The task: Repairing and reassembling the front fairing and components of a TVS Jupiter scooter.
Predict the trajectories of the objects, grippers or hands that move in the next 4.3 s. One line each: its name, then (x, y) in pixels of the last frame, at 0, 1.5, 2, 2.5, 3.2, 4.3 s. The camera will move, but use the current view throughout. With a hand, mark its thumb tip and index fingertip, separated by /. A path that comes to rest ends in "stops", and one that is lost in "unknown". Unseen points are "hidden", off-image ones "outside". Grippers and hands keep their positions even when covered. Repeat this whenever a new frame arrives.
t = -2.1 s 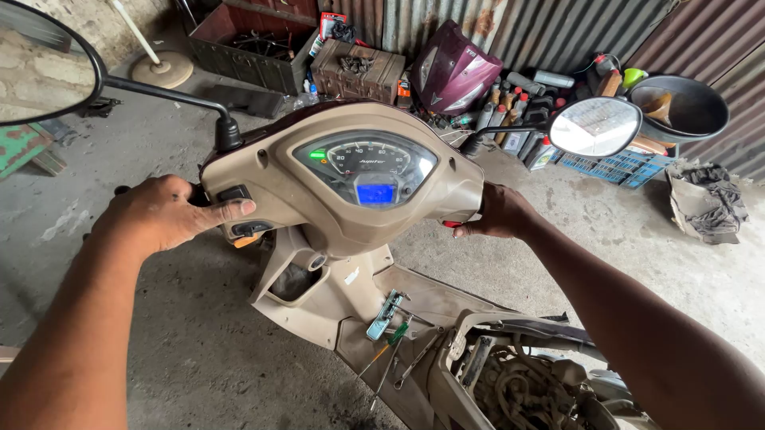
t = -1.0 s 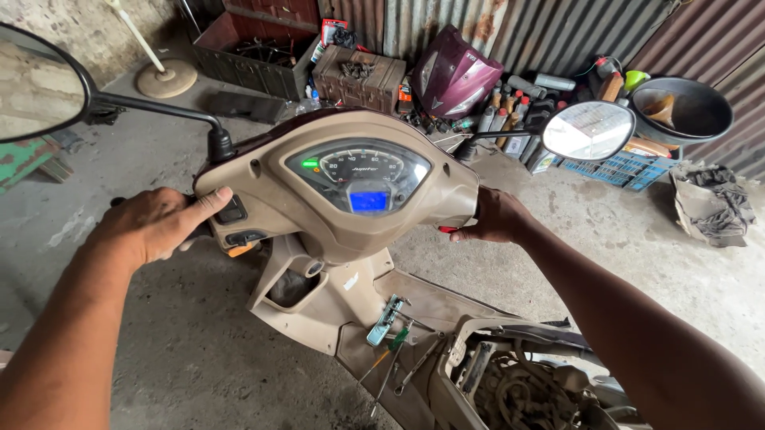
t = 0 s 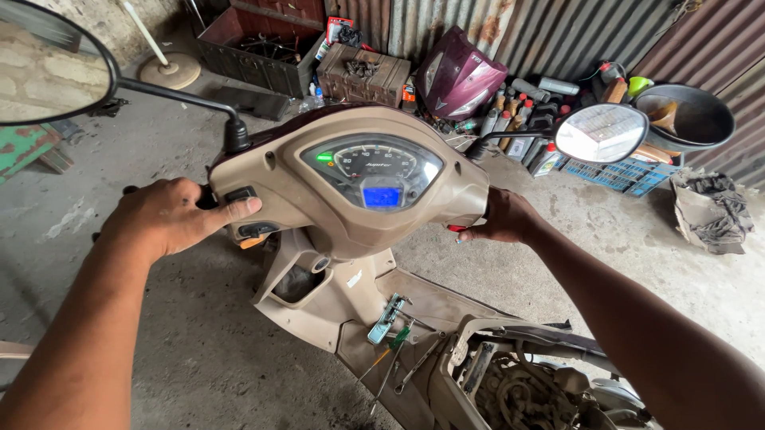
beige scooter handlebar with speedometer and mirrors: (365, 182) (372, 180) (374, 180) (374, 180) (376, 181) (382, 181)
left hand: (253, 218)/(192, 233) (265, 210)/(207, 229) (265, 210)/(200, 224) (254, 186)/(207, 211) (266, 218)/(204, 228) (270, 213)/(212, 225)

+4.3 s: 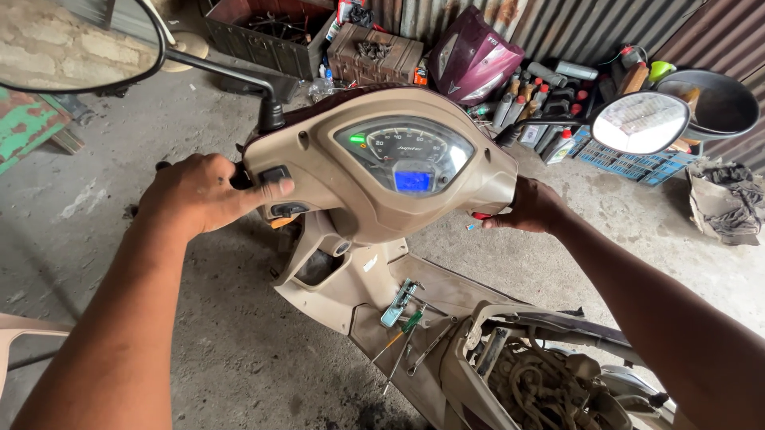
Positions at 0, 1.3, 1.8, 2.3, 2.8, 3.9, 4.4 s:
beige scooter handlebar with speedometer and mirrors: (397, 165) (377, 146) (349, 146) (341, 143) (329, 148) stops
left hand: (286, 195)/(226, 207) (248, 195)/(241, 173) (250, 201)/(241, 185) (250, 294)/(248, 294) (288, 205)/(284, 189) (298, 220)/(291, 206) (300, 228)/(296, 214)
right hand: (483, 232)/(490, 189) (433, 192)/(488, 143) (334, 137)/(368, 90) (287, 120)/(377, 67) (279, 124)/(369, 75) stops

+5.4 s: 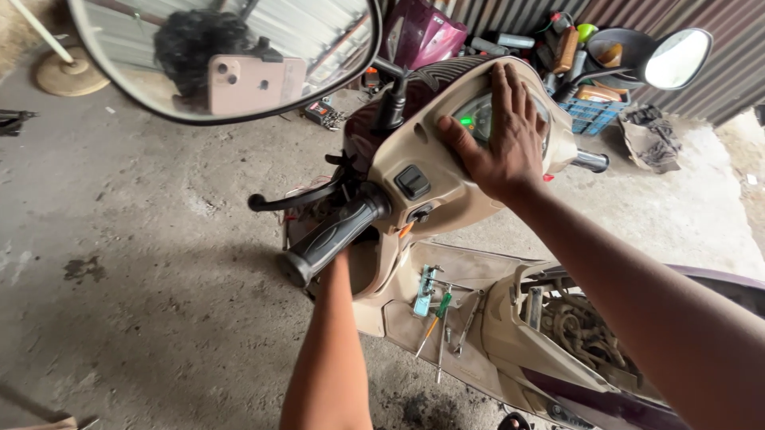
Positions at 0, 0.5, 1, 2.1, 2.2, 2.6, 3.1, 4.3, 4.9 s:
beige scooter handlebar with speedometer and mirrors: (480, 140) (477, 133) (482, 132) (499, 122) (495, 122) (504, 109) (504, 125) (499, 124) (499, 122)
left hand: (355, 218)/(347, 215) (333, 215)/(326, 214) (328, 213)/(320, 215) (437, 193)/(354, 160) (427, 210)/(355, 163) (426, 210)/(361, 151) (399, 216)/(362, 179) (403, 206)/(365, 179) (393, 200)/(361, 180)
right hand: (444, 124)/(508, 64) (442, 119)/(502, 61) (443, 116)/(507, 58) (532, 214)/(549, 137) (542, 215)/(551, 143) (535, 190)/(535, 190) (551, 130)/(553, 112) (539, 132)/(538, 113) (541, 130)/(541, 115)

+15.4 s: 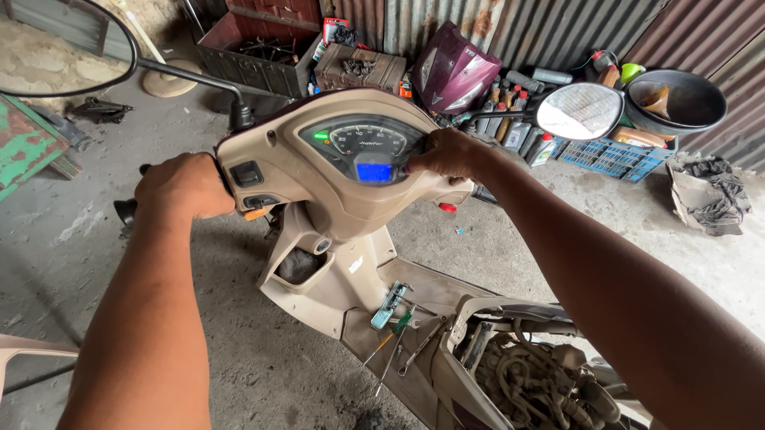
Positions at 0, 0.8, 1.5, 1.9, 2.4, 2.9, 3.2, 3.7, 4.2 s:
left hand: (229, 204)/(210, 188) (225, 207)/(210, 190) (221, 208)/(207, 194) (220, 207)/(204, 191) (210, 194)/(205, 185) (215, 196)/(204, 184) stops
right hand: (406, 172)/(424, 156) (403, 170)/(424, 158) (403, 172)/(420, 159) (401, 172)/(420, 155) (338, 307)/(326, 231) (348, 322)/(323, 231) (360, 327)/(325, 224) (440, 169)/(460, 114) (409, 167)/(434, 127)

